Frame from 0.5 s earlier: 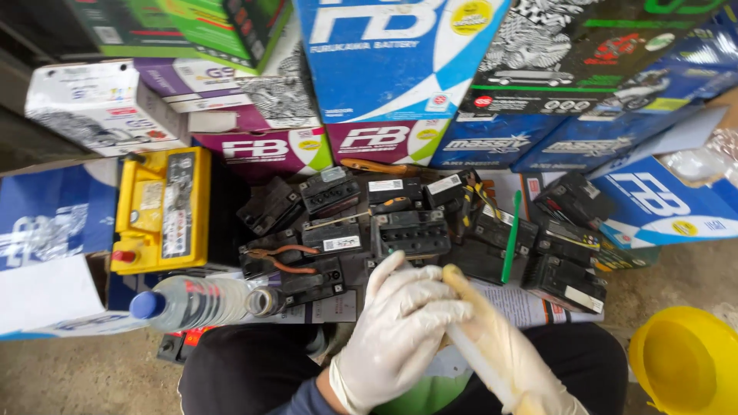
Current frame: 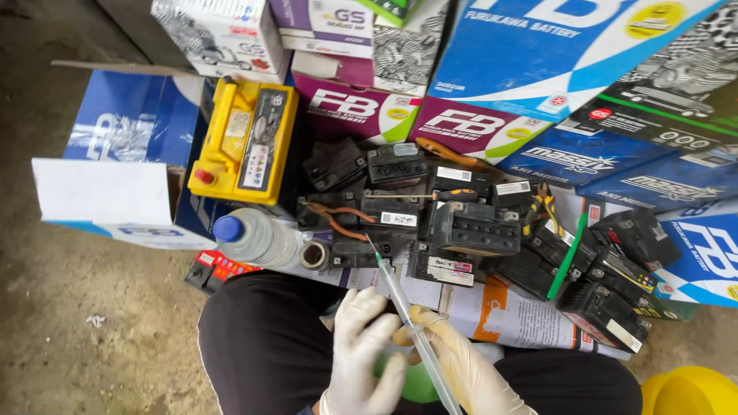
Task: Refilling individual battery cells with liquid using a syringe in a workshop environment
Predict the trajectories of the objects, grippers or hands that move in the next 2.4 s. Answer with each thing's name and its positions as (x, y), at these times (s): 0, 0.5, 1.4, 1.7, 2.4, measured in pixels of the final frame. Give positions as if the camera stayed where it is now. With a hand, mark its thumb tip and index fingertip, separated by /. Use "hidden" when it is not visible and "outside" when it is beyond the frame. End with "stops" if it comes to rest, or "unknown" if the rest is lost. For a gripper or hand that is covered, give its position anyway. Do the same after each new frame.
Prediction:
clear plastic syringe: (413, 327) (371, 339) (369, 327) (364, 320) (357, 316)
left hand: (393, 351)/(401, 317) (341, 306)/(363, 288) (338, 293)/(359, 280) (336, 289)/(358, 277) (330, 290)/(351, 276)
right hand: (403, 360)/(384, 352) (380, 327)/(363, 328) (396, 376)/(354, 298) (384, 370)/(354, 298) (366, 342)/(345, 292)

